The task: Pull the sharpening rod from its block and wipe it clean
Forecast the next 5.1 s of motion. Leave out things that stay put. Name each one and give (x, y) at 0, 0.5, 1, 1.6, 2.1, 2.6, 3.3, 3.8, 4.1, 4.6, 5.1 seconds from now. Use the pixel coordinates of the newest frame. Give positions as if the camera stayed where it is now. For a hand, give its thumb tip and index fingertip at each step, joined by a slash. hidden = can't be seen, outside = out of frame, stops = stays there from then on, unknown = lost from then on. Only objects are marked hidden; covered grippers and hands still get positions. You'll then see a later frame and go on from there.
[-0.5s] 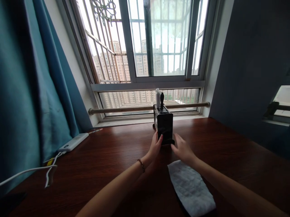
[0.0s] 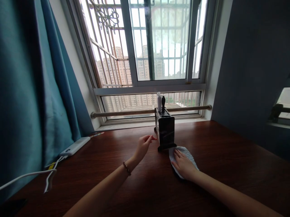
grey and black cleaning cloth: (184, 160) (182, 160) (184, 160) (184, 160) (184, 159) (162, 148) (170, 141) (170, 141) (170, 140) (170, 140) (167, 150)
black-handled sharpening rod: (164, 107) (163, 106) (165, 105) (163, 93) (159, 84) (169, 136) (167, 131) (169, 137) (165, 128) (163, 127) (161, 125)
left hand: (153, 135)/(156, 140) (165, 105)/(162, 109) (166, 102)/(162, 102) (164, 78)/(162, 83) (143, 70)/(147, 79) (148, 122)/(149, 128) (153, 138)/(156, 138) (159, 154)/(160, 155) (161, 147)/(156, 152) (161, 145)/(157, 150) (162, 146)/(160, 148)
right hand: (173, 162)/(173, 152) (174, 160)/(174, 152) (175, 160)/(174, 152) (175, 159)/(174, 152) (176, 156)/(174, 157) (170, 138)/(169, 135) (171, 132)/(171, 130) unknown

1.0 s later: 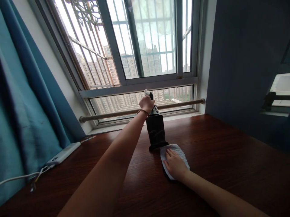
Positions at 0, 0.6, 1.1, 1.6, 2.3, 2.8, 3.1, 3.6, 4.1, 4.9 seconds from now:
grey and black cleaning cloth: (175, 160) (175, 159) (174, 159) (148, 150) (156, 142) (156, 142) (155, 142) (154, 142) (151, 153) (144, 172)
black-handled sharpening rod: (153, 103) (148, 91) (139, 82) (153, 138) (150, 133) (152, 138) (147, 129) (145, 128) (144, 126) (148, 129)
left hand: (154, 100)/(150, 100) (148, 74)/(147, 80) (118, 66)/(124, 77) (131, 124)/(132, 130) (136, 142)/(140, 141) (142, 159)/(144, 159) (143, 150)/(139, 156) (144, 149)/(140, 154) (145, 150)/(144, 151) (144, 153)/(144, 152)
right hand: (165, 160)/(165, 152) (165, 159)/(165, 152) (166, 156)/(164, 158) (157, 139)/(155, 136) (157, 133)/(157, 131) unknown

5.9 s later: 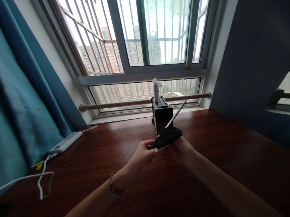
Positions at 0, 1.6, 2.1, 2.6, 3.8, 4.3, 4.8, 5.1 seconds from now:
grey and black cleaning cloth: (167, 138) (191, 125) (199, 120) (202, 119) (209, 116) (204, 134) (185, 158) (185, 159)
black-handled sharpening rod: (170, 123) (180, 139) (184, 140) (183, 137) (187, 143) (186, 143) (187, 146) (191, 150)
left hand: (161, 150)/(161, 149) (173, 161)/(172, 162) (175, 164)/(174, 166) (166, 157)/(167, 156) (177, 170)/(176, 169) (177, 171)/(175, 169) (178, 171)/(178, 171) (178, 176)/(179, 176)
right hand: (167, 132)/(166, 133) (195, 113)/(196, 120) (204, 106)/(203, 114) (209, 109)/(208, 112) (220, 103)/(213, 112) (213, 126)/(202, 125) (183, 155)/(178, 155) (184, 158)/(182, 157)

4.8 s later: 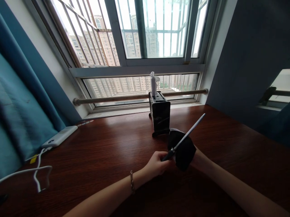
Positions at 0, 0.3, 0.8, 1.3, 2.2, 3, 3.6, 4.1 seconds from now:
grey and black cleaning cloth: (181, 149) (180, 150) (178, 150) (178, 151) (178, 150) (202, 130) (203, 131) hidden
black-handled sharpening rod: (183, 139) (187, 142) (191, 135) (191, 137) (191, 137) (186, 147) (185, 149) (189, 154)
left hand: (174, 162)/(174, 162) (173, 166)/(174, 166) (175, 164)/(175, 167) (175, 164)/(176, 167) (176, 166)/(175, 167) (177, 166)/(174, 167) (177, 168)/(173, 168) (177, 172)/(173, 173)
right hand: (179, 146)/(174, 147) (180, 149)/(178, 149) (178, 151)/(175, 146) (177, 152)/(175, 146) (177, 150)/(175, 144) (204, 127)/(203, 126) (207, 128)/(205, 126) unknown

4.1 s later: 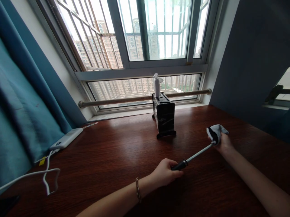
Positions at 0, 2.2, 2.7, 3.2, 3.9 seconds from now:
grey and black cleaning cloth: hidden (205, 146) (197, 149) (188, 153) (188, 156)
black-handled sharpening rod: (196, 156) (183, 138) (183, 139) (187, 143) (193, 143)
left hand: (184, 174)/(181, 175) (178, 161)/(174, 160) (179, 162)/(176, 161) (182, 164)/(180, 164) (183, 168)/(182, 168)

